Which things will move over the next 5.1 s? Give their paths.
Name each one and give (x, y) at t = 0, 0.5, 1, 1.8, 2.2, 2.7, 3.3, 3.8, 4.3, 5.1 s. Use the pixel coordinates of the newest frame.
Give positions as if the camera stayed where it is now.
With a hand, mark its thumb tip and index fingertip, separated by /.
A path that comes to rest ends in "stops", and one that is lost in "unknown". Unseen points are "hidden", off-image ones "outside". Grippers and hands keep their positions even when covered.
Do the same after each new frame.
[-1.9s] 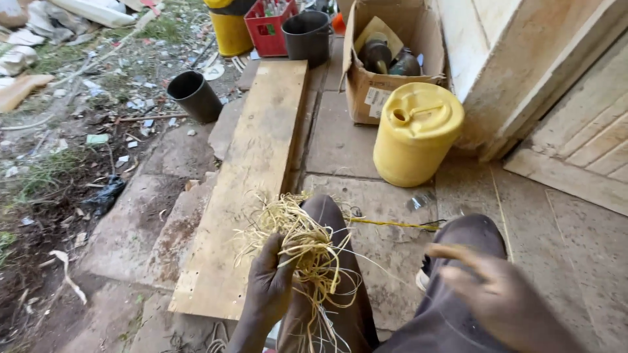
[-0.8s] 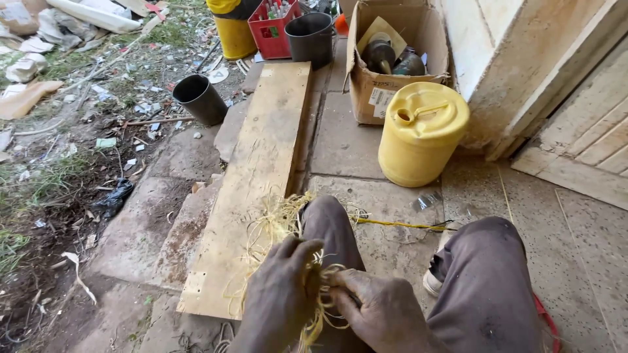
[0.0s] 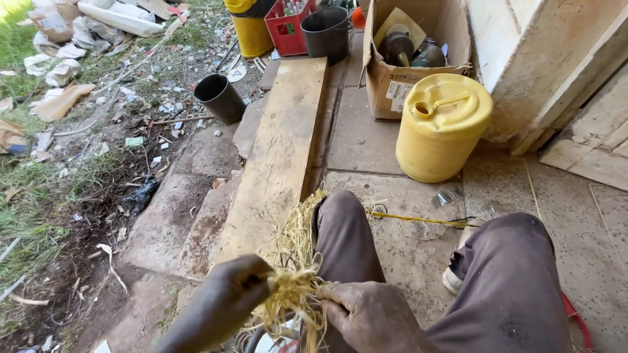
tangled bundle of yellow wire: (289, 292) (309, 279) (287, 260) (316, 285) (319, 239) (321, 244) (323, 254) (320, 247) (325, 241) (318, 230)
thin white wire: hidden hidden hidden hidden (375, 321) (386, 329) (397, 326) (390, 320) (385, 313) (383, 319)
left hand: (275, 284)/(275, 290) (311, 277)/(312, 262) (243, 225)/(260, 205) (339, 304)/(335, 288) (266, 258)/(263, 242) (332, 255)/(323, 239) (315, 247)/(317, 248) (298, 234)/(301, 214) (332, 234)/(324, 220) (342, 255)/(316, 222)

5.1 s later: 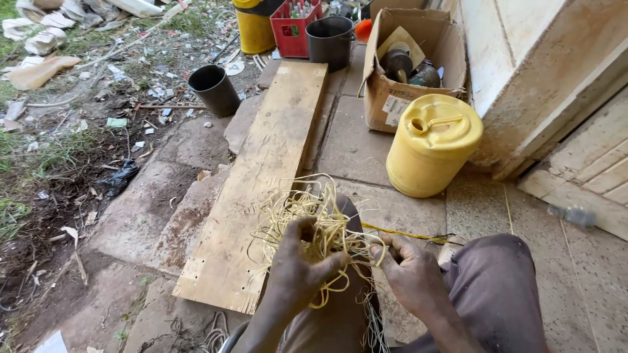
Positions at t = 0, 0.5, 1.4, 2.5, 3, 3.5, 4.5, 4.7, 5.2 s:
tangled bundle of yellow wire: (316, 230) (315, 225) (318, 228) (322, 245) (318, 243) (315, 241) (319, 243) (317, 237) (315, 238)
thin white wire: (373, 324) (376, 330) hidden hidden hidden hidden (381, 293) (380, 303) (372, 312)
left hand: (339, 257)/(315, 222) (320, 239)/(316, 227) (322, 231)/(321, 239) (302, 216)/(310, 222) (304, 213)/(311, 223) (328, 239)/(316, 229) (318, 253)/(310, 235) (326, 254)/(317, 236) (330, 252)/(320, 243)
right hand: (374, 247)/(370, 248) (359, 262)/(355, 247) (343, 249)/(341, 252) (352, 267)/(353, 263) (336, 282)/(352, 277) (338, 255)/(336, 251) (366, 247)/(357, 247) (347, 264)/(342, 263) (328, 264)/(321, 255)

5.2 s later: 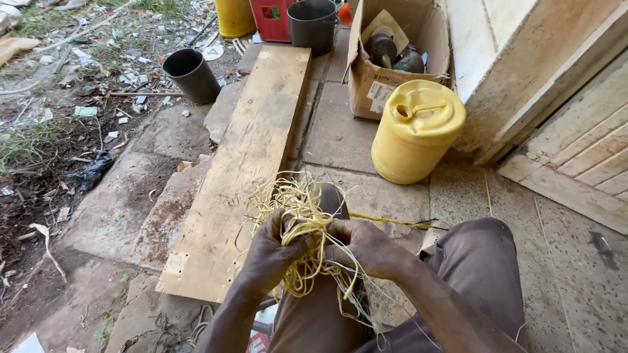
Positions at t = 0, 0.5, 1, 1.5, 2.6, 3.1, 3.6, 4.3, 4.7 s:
tangled bundle of yellow wire: (302, 227) (314, 228) (308, 215) (318, 221) (292, 222) (297, 205) (295, 193) (308, 201) (297, 203)
thin white wire: (361, 299) (380, 286) (391, 291) (406, 312) (393, 278) (363, 299) (347, 302) (319, 302) (346, 297)
left hand: (318, 240)/(307, 232) (320, 239)/(315, 227) (318, 227)/(312, 213) (323, 227)/(319, 218) (338, 285)/(350, 287) (347, 253)/(352, 242) (347, 250)/(351, 245) (339, 235)/(362, 255) (309, 218)/(352, 209)
right hand: (316, 253)/(309, 244) (372, 232)/(362, 226) (402, 226)/(399, 218) (387, 233)/(381, 256) (416, 204)/(407, 193) (383, 214)/(373, 210) (366, 229)/(367, 219) (395, 218)/(386, 224) (400, 249)/(402, 218)

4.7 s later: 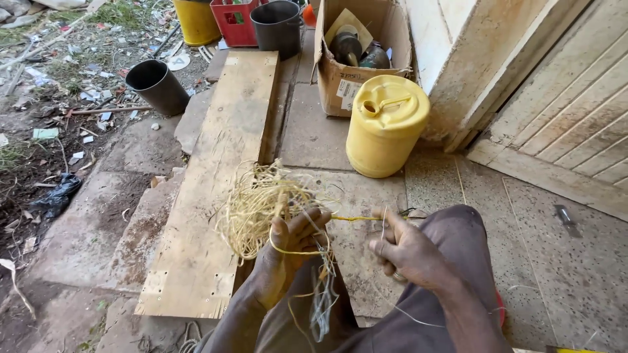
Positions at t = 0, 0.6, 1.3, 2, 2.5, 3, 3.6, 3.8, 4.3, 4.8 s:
tangled bundle of yellow wire: (263, 211) (265, 214) (260, 214) (259, 215) (253, 215) (262, 213) (261, 216) (256, 224) (254, 213) (273, 213)
thin white wire: (322, 299) (334, 297) (333, 293) (330, 299) (329, 300) (312, 322) (307, 312) (331, 309) (331, 311) (366, 288)
left hand: (274, 224)/(321, 210) (320, 265)/(338, 242) (333, 266)/(324, 224) (326, 262)/(316, 242) (327, 259)/(312, 253) (298, 285)/(326, 275) (297, 270)/(315, 260) (310, 268)/(322, 268) (299, 204)/(310, 175) (310, 200)/(312, 187)
right hand: (372, 245)/(373, 214) (369, 223)/(371, 212) (348, 255)/(341, 257) (327, 288)/(325, 277) (313, 273)/(315, 254) (361, 214)/(365, 205) (349, 264)/(359, 250) (343, 253)/(342, 241) (337, 253)/(336, 270) (445, 245)/(437, 286)

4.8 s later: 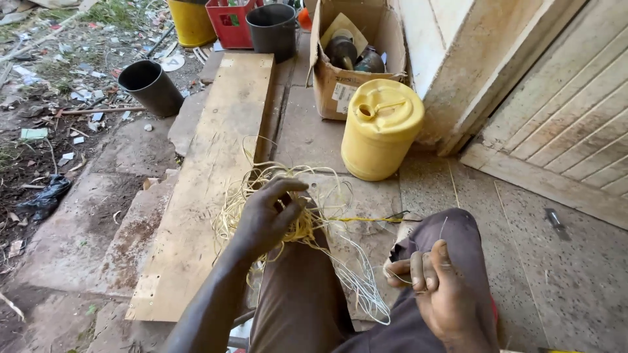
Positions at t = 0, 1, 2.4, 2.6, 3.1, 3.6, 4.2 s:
thin white wire: (363, 289) (364, 302) (404, 292) (397, 307) (388, 311) (377, 315) (370, 330)
left hand: (307, 202)/(309, 188) (338, 283)/(348, 251) (343, 256)/(348, 240) (355, 254)/(355, 238) (353, 255)/(348, 262) (349, 257)/(346, 259) (347, 274)/(344, 259)
right hand: (441, 246)/(433, 287) (391, 265)/(378, 259) (420, 259)/(407, 249) (414, 265)/(402, 257) (405, 268)/(393, 259) (398, 274)/(388, 263) (385, 284)/(394, 278)

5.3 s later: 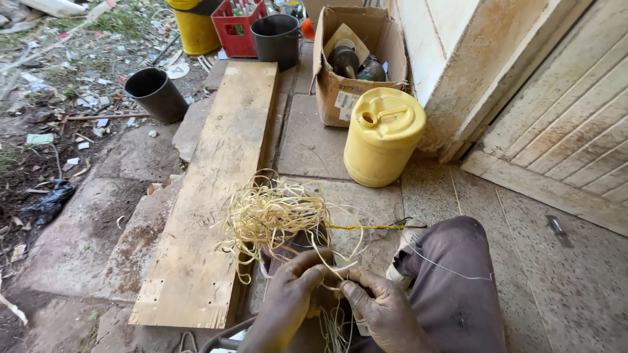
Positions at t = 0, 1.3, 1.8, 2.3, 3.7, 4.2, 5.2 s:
tangled bundle of yellow wire: (275, 216) (279, 215) (276, 220) (280, 213) (285, 220) (276, 231) (280, 226)
thin white wire: (336, 329) (329, 341) (337, 352) (350, 331) (332, 302) (348, 312) (431, 325)
left hand: (323, 267)/(333, 254) (303, 266)/(297, 274) (320, 286)/(326, 246) (325, 297)/(334, 259) (278, 258)/(275, 252) (145, 197)/(170, 189) (308, 252)/(314, 214)
right hand: (342, 285)/(331, 275) (315, 316)/(316, 309) (312, 320)/(310, 310) (376, 296)/(368, 295) (346, 304)/(334, 282) (358, 312)/(346, 304) (423, 293)/(408, 293)

